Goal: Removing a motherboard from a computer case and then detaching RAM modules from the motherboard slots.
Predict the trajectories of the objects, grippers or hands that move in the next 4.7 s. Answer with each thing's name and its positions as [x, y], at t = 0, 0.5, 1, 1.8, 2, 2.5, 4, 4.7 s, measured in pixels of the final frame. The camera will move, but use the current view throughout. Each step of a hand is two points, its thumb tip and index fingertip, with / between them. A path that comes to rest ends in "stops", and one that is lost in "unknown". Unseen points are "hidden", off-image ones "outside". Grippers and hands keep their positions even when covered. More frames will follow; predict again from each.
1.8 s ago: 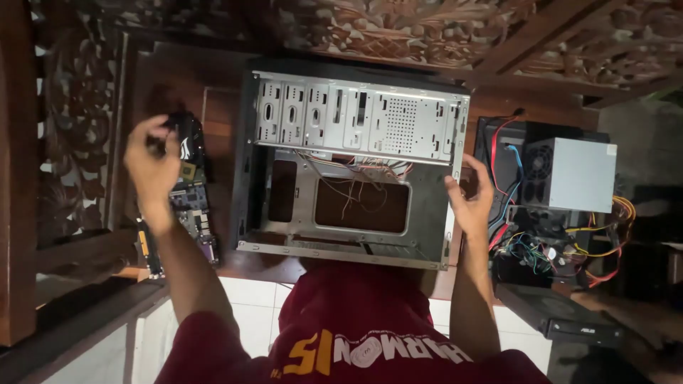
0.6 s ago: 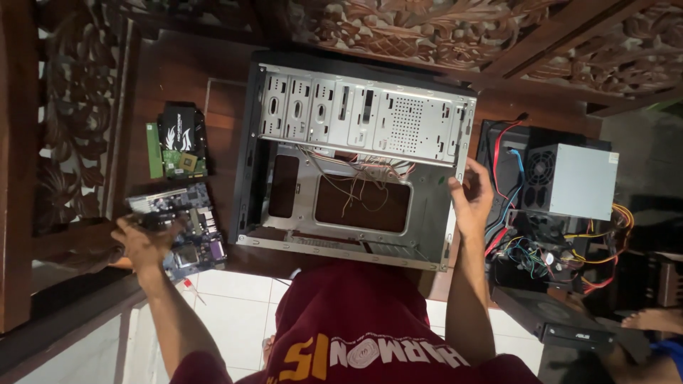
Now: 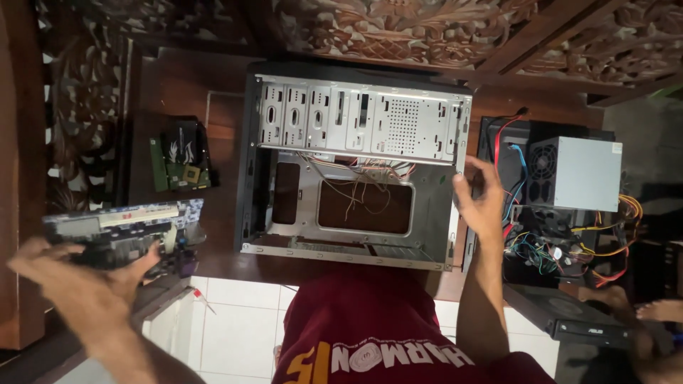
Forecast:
blue motherboard: [130, 245] [327, 159] [376, 115] [372, 112] [372, 112] [376, 117] stops
left hand: [103, 212]/[46, 251] [325, 181]/[310, 116] [361, 89]/[348, 32] [313, 63]/[313, 66] [314, 62]/[314, 66] [319, 70]/[316, 64] [345, 95]/[326, 59] [350, 110]/[323, 59]
right hand: [458, 177]/[464, 159] [444, 140]/[377, 124] [435, 102]/[441, 99] [438, 97]/[435, 99] [425, 74]/[435, 66] [416, 73]/[420, 68] [364, 122]/[367, 103] [370, 118]/[365, 98]

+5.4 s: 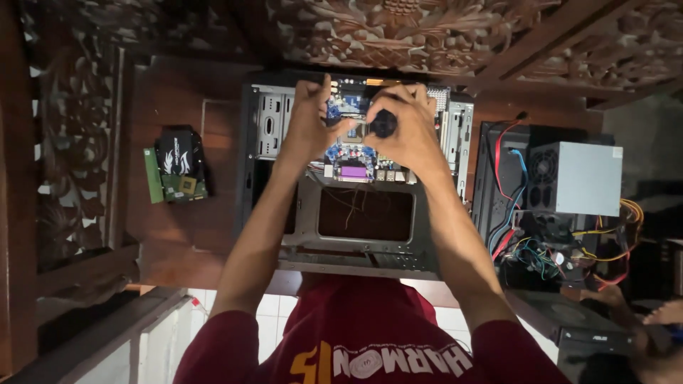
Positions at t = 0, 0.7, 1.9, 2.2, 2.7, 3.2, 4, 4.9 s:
square CPU chip: [188, 185] [188, 185] [188, 185] [188, 185] [188, 185] [189, 184] [190, 183] [359, 110]
left hand: [355, 125]/[325, 79] [355, 147]/[326, 78] [351, 148]/[353, 111] [352, 148]/[355, 137] [367, 163]/[360, 159] [174, 165]/[176, 158] [196, 181]/[185, 180] [359, 115]/[359, 114]
right hand: [371, 141]/[372, 125] [378, 111]/[377, 116] [380, 111]/[382, 105] [379, 111]/[382, 106] [379, 113]/[382, 106] [380, 110]/[381, 103] [388, 109]/[387, 107] [512, 110]/[471, 94]

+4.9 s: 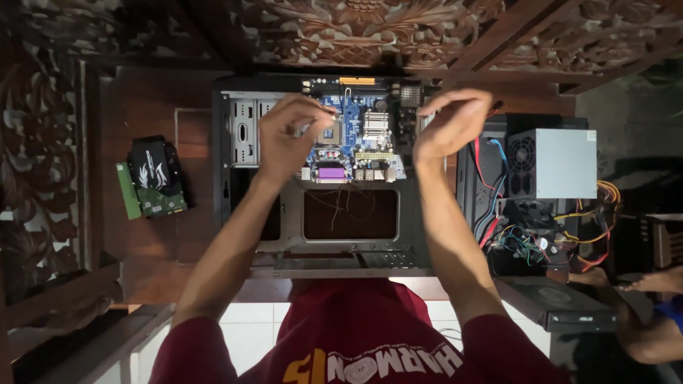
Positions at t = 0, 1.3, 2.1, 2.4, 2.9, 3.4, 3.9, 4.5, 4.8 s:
square CPU chip: [331, 114] [340, 124] [329, 130] [329, 130] [327, 118] [326, 130] stops
left hand: [331, 119]/[331, 119] [344, 132]/[334, 105] [329, 125]/[329, 105] [331, 128]/[330, 110] [333, 126]/[326, 104] [322, 125]/[322, 113] [326, 128]/[325, 118] stops
right hand: [482, 107]/[442, 93] [351, 120]/[348, 105] [336, 144]/[338, 142] [336, 144]/[339, 143] [342, 131]/[334, 110] [340, 133]/[331, 124] stops

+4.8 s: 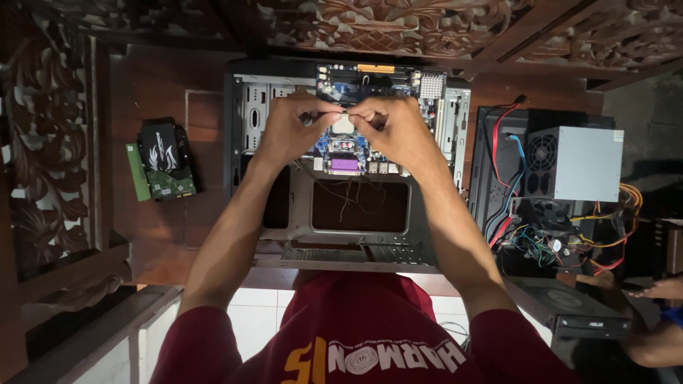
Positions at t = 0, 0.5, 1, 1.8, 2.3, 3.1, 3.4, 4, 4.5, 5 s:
square CPU chip: [343, 123] [343, 123] [342, 124] [373, 99] [348, 121] [342, 121] stops
left hand: [341, 115]/[341, 106] [331, 104]/[339, 96] [333, 110]/[339, 95] [316, 89]/[312, 64] [330, 104]/[329, 79] [328, 103]/[329, 81] [330, 99]/[329, 79] [329, 105]/[330, 83] stops
right hand: [354, 125]/[348, 118] [354, 123]/[345, 116] [354, 126]/[347, 113] [380, 98]/[376, 86] [354, 122]/[344, 108] [345, 123]/[334, 109] [345, 123]/[334, 108] [343, 124]/[334, 111] [339, 121]/[338, 113] [339, 123]/[340, 112]

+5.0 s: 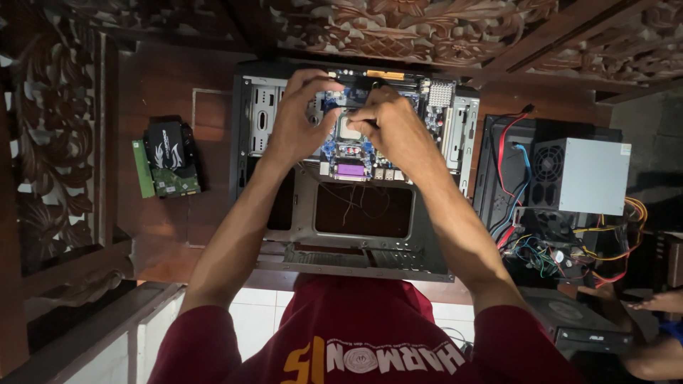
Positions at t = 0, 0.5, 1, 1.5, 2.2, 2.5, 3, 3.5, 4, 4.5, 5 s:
left hand: [338, 109]/[341, 91] [350, 122]/[348, 94] [352, 125]/[347, 95] [351, 161]/[355, 100] [351, 158]/[354, 101] [353, 148]/[351, 101] [343, 126]/[348, 108] [352, 137]/[347, 112] [351, 144]/[348, 115] [351, 143]/[346, 116] [348, 130]/[346, 119]
right hand: [348, 128]/[349, 117] [368, 93]/[374, 75] [369, 128]/[370, 122] [370, 140]/[370, 132] [368, 144]/[369, 125] [369, 148]/[374, 129] [373, 126]/[365, 120] [371, 149]/[372, 129] [368, 152]/[370, 135] [365, 138]/[372, 131] [374, 92]/[376, 90]

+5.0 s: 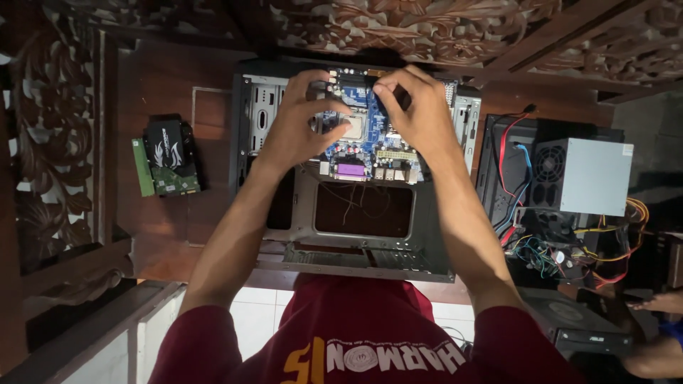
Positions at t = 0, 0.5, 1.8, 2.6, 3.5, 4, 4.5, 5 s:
left hand: [349, 129]/[347, 117] [353, 137]/[347, 105] [353, 146]/[349, 111] [351, 144]/[348, 111] [350, 154]/[348, 98] [348, 153]/[339, 79] stops
right hand: [375, 90]/[377, 88] [371, 117]/[372, 117] [367, 143]/[374, 127] [370, 144]/[377, 128] [376, 124]/[386, 115] [419, 152]/[428, 127] [433, 105]/[434, 99] [407, 101]/[420, 81]

